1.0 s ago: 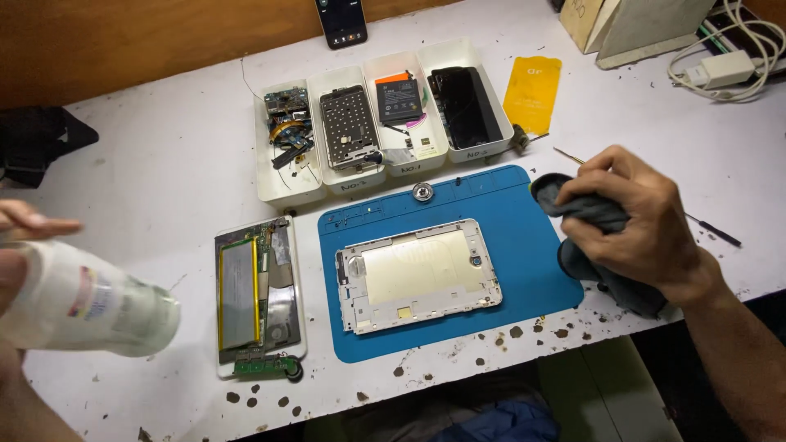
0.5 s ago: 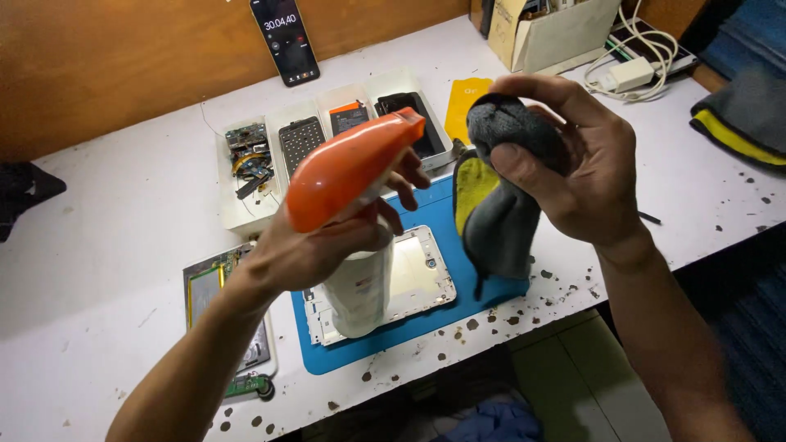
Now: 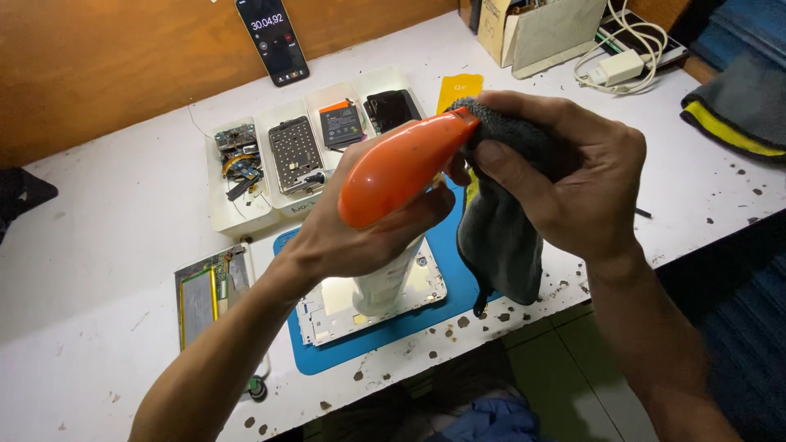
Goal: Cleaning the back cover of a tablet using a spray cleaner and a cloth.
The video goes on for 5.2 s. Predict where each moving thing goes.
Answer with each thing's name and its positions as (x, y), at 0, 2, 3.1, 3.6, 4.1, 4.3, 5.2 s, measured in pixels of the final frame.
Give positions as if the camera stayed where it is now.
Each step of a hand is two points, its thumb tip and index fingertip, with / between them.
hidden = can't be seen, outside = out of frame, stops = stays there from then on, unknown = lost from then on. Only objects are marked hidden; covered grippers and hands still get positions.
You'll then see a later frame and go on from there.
white spray bottle with orange trigger: (391, 227) hidden (121, 289) stops
grey and yellow cloth: (504, 209) (508, 204) (523, 213) (527, 225) (526, 228) (514, 212) (520, 222)
right hand: (481, 146)/(492, 97) (449, 258)/(428, 231) (438, 275)/(432, 256) (445, 286)/(450, 281) (451, 273)/(452, 277) (442, 277)/(434, 265) (441, 287)/(430, 270)

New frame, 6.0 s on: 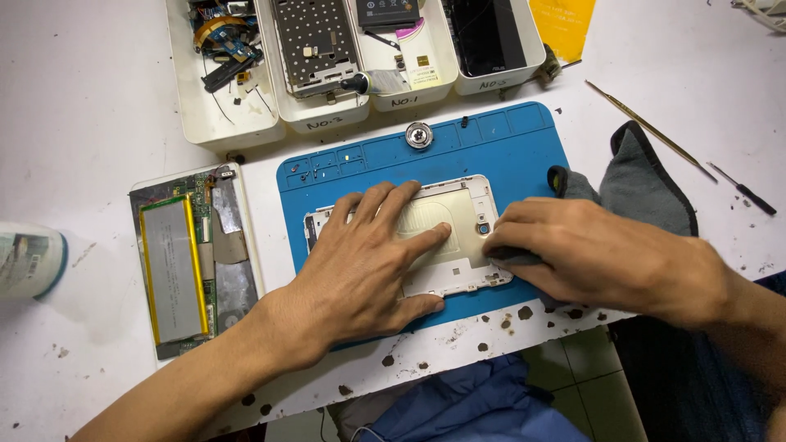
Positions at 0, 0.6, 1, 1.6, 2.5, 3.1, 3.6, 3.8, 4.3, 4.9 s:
grey and yellow cloth: (636, 196) (630, 205) (623, 209) (616, 189) (624, 187) (625, 191) (622, 187) (625, 187) (625, 175) (623, 178)
left hand: (441, 307)/(445, 231) (441, 307)/(446, 231) (442, 312)/(429, 187) (437, 319)/(419, 162) (439, 310)/(449, 225) (440, 309)/(449, 225) (440, 308)/(449, 224) (439, 309)/(448, 226) (442, 303)/(447, 219) (443, 302)/(448, 219)
right hand: (500, 271)/(478, 247) (464, 242)/(451, 219) (464, 252)/(450, 230) (454, 226)/(435, 208) (486, 224)/(476, 208) (476, 220)/(462, 199) (491, 235)/(467, 210) (476, 203)/(459, 181) (497, 235)/(477, 213) (507, 237)/(492, 229)

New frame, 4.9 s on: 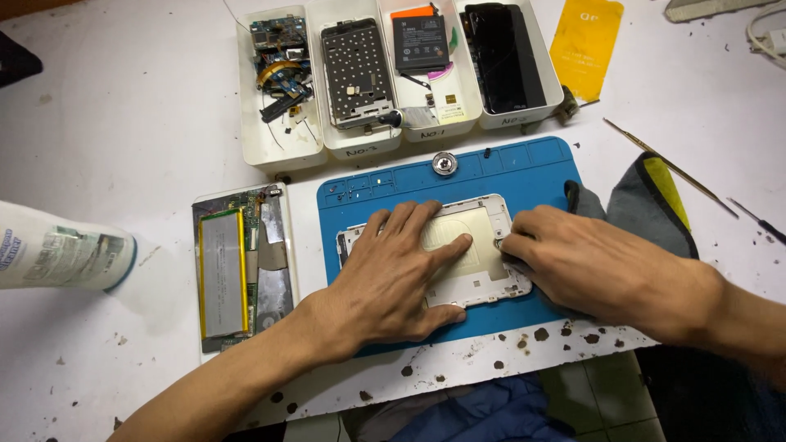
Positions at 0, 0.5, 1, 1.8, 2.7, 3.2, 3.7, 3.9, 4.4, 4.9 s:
grey and yellow cloth: (639, 209) (618, 264) (636, 212) (635, 232) (630, 227) (627, 216) (627, 220) (639, 261) (644, 229) (641, 240)
left hand: (463, 318)/(469, 241) (461, 319)/(467, 240) (462, 319)/(468, 239) (463, 319)/(468, 239) (464, 319)/(468, 241) (462, 320)/(468, 242) (463, 319)/(469, 241) (464, 317)/(471, 239) (498, 339)/(513, 284) (490, 331)/(512, 282)
right hand: (527, 261)/(512, 253) (547, 223)/(533, 209) (520, 262)/(503, 233) (507, 287)/(497, 264) (524, 291)/(488, 283) (544, 301)/(520, 271) (516, 287)/(488, 265) (591, 252)/(572, 219) (542, 302)/(523, 270) (530, 284)/(509, 271)

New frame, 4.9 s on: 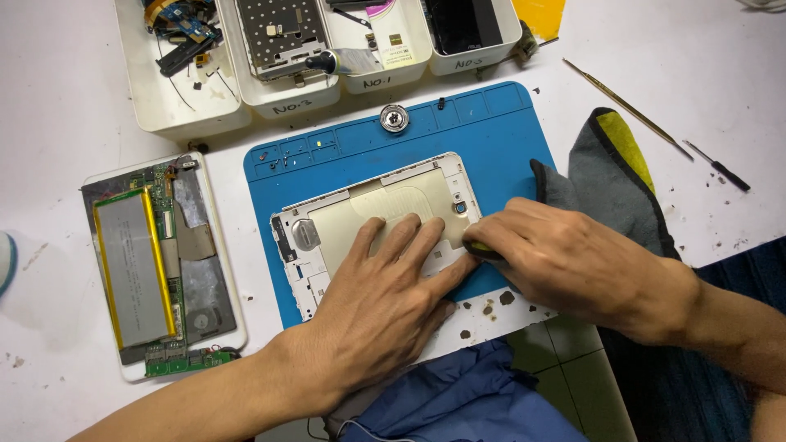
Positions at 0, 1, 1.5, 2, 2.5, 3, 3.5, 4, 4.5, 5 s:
grey and yellow cloth: (604, 190) (604, 193) (603, 194) (601, 195) (597, 178) (602, 197) (581, 223) (595, 186) (579, 232) (601, 185)
left hand: (451, 301)/(472, 248) (452, 302)/(472, 247) (452, 298)/(472, 246) (451, 300)/(475, 245) (450, 302)/(471, 250) (425, 270)/(441, 247) (421, 275)/(440, 250) (421, 273)/(441, 243) (417, 275)/(439, 254) (420, 275)/(444, 251)
right hand: (491, 247)/(468, 235) (486, 259)/(469, 237) (477, 250)/(465, 224) (472, 253)/(457, 220) (488, 263)/(466, 236) (489, 261)/(465, 241) (497, 245)/(473, 211) (504, 236)/(471, 233) (496, 235)/(467, 205) (463, 204)/(440, 177)

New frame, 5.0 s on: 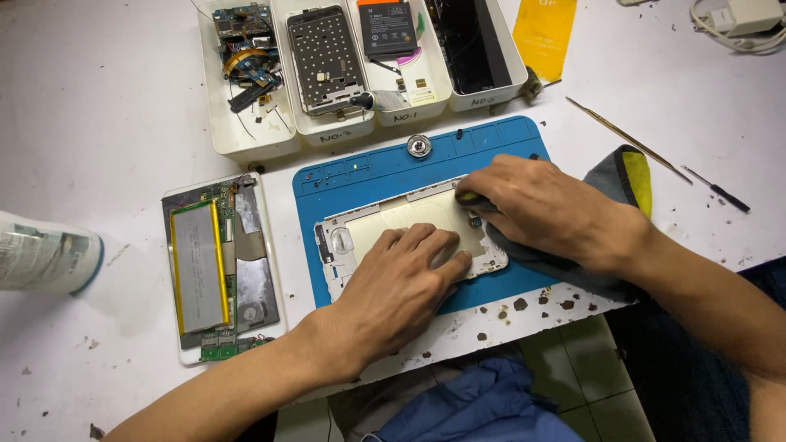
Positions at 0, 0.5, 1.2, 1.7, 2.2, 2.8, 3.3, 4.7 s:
white spray bottle with orange trigger: (31, 254) (31, 254) (31, 254) (31, 254) (31, 254) (31, 254) (31, 254) (308, 325)
grey and yellow cloth: (602, 203) (601, 234) (590, 228) (601, 228) (602, 220) (589, 235) (594, 239) (701, 256)
gold tablet back cover: (410, 242) (410, 242) (410, 242) (413, 244) (396, 211) (411, 239) (418, 241) (498, 129)
left hand: (442, 282)/(464, 261) (392, 297)/(395, 217) (379, 298)/(367, 185) (417, 294)/(409, 269) (349, 236)/(360, 223) (380, 291)/(366, 239) outside (386, 274)/(399, 153)
right hand: (480, 219)/(460, 197) (554, 237)/(537, 199) (555, 243)/(548, 202) (585, 262)/(555, 211) (559, 261)/(595, 179) (574, 244)/(589, 192) (581, 224)/(588, 185) (547, 180)/(589, 168)

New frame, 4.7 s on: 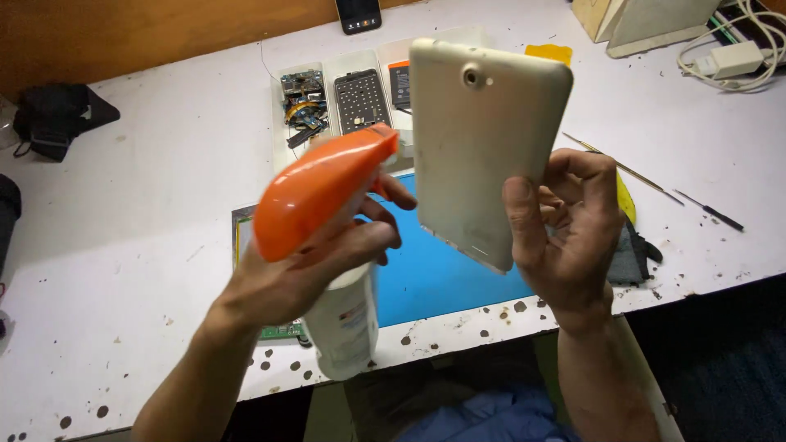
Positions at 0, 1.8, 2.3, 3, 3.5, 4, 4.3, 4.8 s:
white spray bottle with orange trigger: (334, 270) hidden (129, 185) stops
grey and yellow cloth: (630, 239) (630, 239) (559, 192) (482, 226) (461, 219) (469, 232) (468, 233) (444, 229)
gold tablet back cover: (481, 153) (451, 253) (441, 252) stops
right hand: (511, 186)/(546, 178) (470, 228)/(482, 224) (540, 275)/(532, 212) (493, 246)/(469, 185) (449, 248)/(432, 212) (466, 255)/(453, 235) (464, 267)/(445, 243) (430, 251)/(420, 225)

